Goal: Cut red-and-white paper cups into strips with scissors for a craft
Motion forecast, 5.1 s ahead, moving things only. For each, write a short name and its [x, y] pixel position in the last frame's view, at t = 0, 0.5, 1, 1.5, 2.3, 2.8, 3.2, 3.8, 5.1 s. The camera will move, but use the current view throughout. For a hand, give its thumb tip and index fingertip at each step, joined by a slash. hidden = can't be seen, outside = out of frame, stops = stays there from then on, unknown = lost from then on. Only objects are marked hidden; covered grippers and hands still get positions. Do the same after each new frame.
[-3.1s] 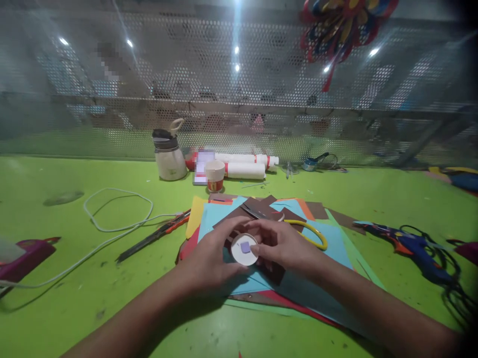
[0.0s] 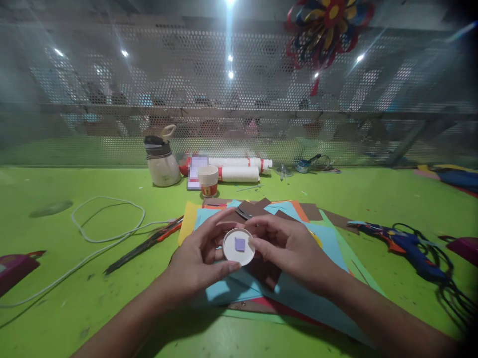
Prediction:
cut-off paper cup base with purple sticker: [239, 247] [238, 252] [237, 252] [238, 251] [233, 247] [236, 243] [244, 235] [244, 227] [233, 193]
left hand: [241, 265]/[235, 212] [242, 249]/[236, 220] [244, 253]/[241, 226] [237, 255]/[242, 230] [231, 252]/[241, 234] [227, 227]/[247, 245] [228, 225]/[245, 252] [231, 233]/[239, 241] [239, 265]/[251, 262]
right hand: [250, 240]/[242, 232] [247, 244]/[241, 237] [247, 244]/[242, 238] [247, 244]/[242, 237] [247, 246]/[239, 239] [241, 245]/[234, 244] [252, 223]/[242, 237] [247, 229]/[245, 235] unknown

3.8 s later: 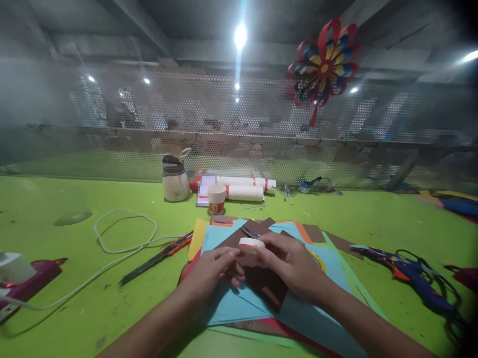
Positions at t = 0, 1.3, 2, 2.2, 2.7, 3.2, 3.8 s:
cut-off paper cup base with purple sticker: [252, 245] [240, 212] stops
short stack of red-and-white paper cups: [217, 199] hidden [240, 210] [231, 224] [243, 228] [245, 231] [247, 235]
left hand: [241, 250]/[247, 258] [247, 281]/[258, 280] [226, 233]/[231, 228] [218, 227]/[227, 224] [223, 230]/[234, 229] [218, 232]/[234, 228] [221, 234]/[235, 233]

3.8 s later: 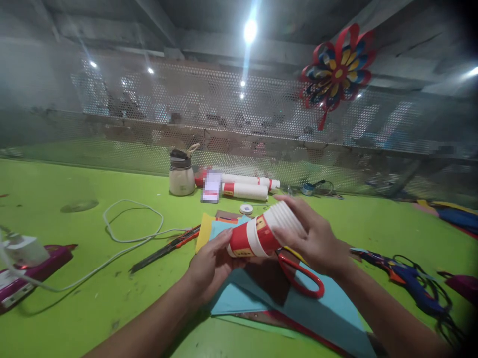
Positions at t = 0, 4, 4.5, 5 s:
short stack of red-and-white paper cups: [263, 232] hidden hidden [288, 176]
left hand: [233, 229]/[245, 230] [255, 208]/[256, 200] [265, 196]/[265, 189] [272, 184]/[270, 181]

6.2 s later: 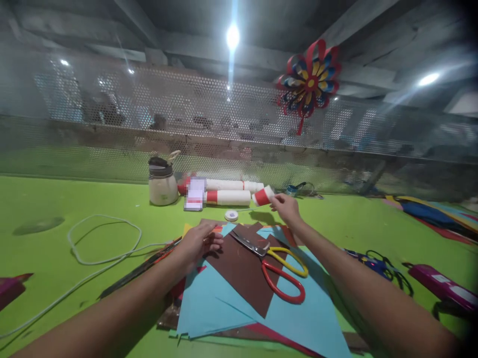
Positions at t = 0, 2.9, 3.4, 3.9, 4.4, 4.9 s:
red-and-white paper cup: hidden [269, 201] [199, 222] [191, 235] [197, 224] [209, 241]
scissors with red and yellow handles: [263, 254] [263, 254] [262, 253] [264, 251] [278, 252] [269, 274]
left hand: [216, 225]/[220, 226] [260, 195]/[263, 196] [192, 206]/[199, 208] [181, 215]/[187, 216] [188, 207]/[192, 206] [201, 241]/[202, 207]
right hand: [267, 198]/[267, 195] [273, 198]/[273, 200] [266, 256]/[268, 254] [266, 255]/[263, 241] [269, 267]/[261, 252] [259, 299]/[253, 279]

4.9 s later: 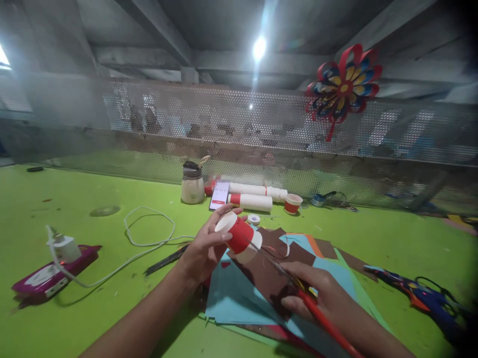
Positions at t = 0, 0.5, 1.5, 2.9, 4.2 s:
scissors with red and yellow handles: [293, 279] [280, 273] [275, 274] [287, 281] [288, 281]
left hand: [232, 234]/[232, 206] [235, 241]/[231, 205] [233, 226]/[232, 209] [235, 231]/[238, 215] [236, 234]/[239, 219]
right hand: [283, 298]/[277, 280] [282, 296]/[276, 268] [278, 293]/[276, 271] [284, 296]/[286, 307] [284, 298]/[289, 313]

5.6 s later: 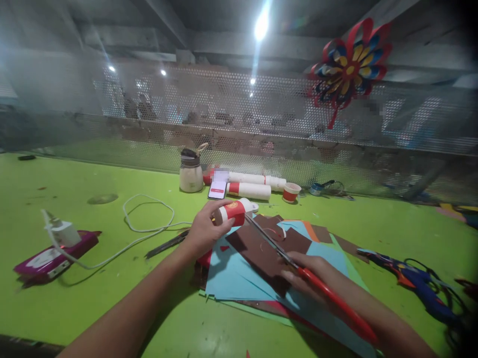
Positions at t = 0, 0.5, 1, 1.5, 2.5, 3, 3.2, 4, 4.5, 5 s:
red-and-white paper cup: [235, 213] [247, 218] [247, 217] [248, 220] [253, 218] stops
scissors with red and yellow handles: [290, 261] [283, 250] [283, 252] [284, 250] [289, 253] [288, 254] stops
left hand: [235, 221]/[234, 204] [244, 231]/[241, 205] [247, 230]/[241, 208] [241, 222]/[247, 217] [244, 220]/[250, 216] [243, 220]/[245, 209] [247, 224]/[244, 208] [251, 227]/[243, 209] [242, 218]/[249, 219] [247, 221]/[252, 219]
right hand: [287, 271]/[286, 280] [299, 266]/[278, 243] [294, 267]/[274, 243] [300, 264]/[278, 240] [306, 269]/[278, 246] [299, 269]/[278, 250] [298, 267]/[277, 251] [298, 272]/[277, 256] [299, 270]/[277, 253] [299, 271]/[279, 257]

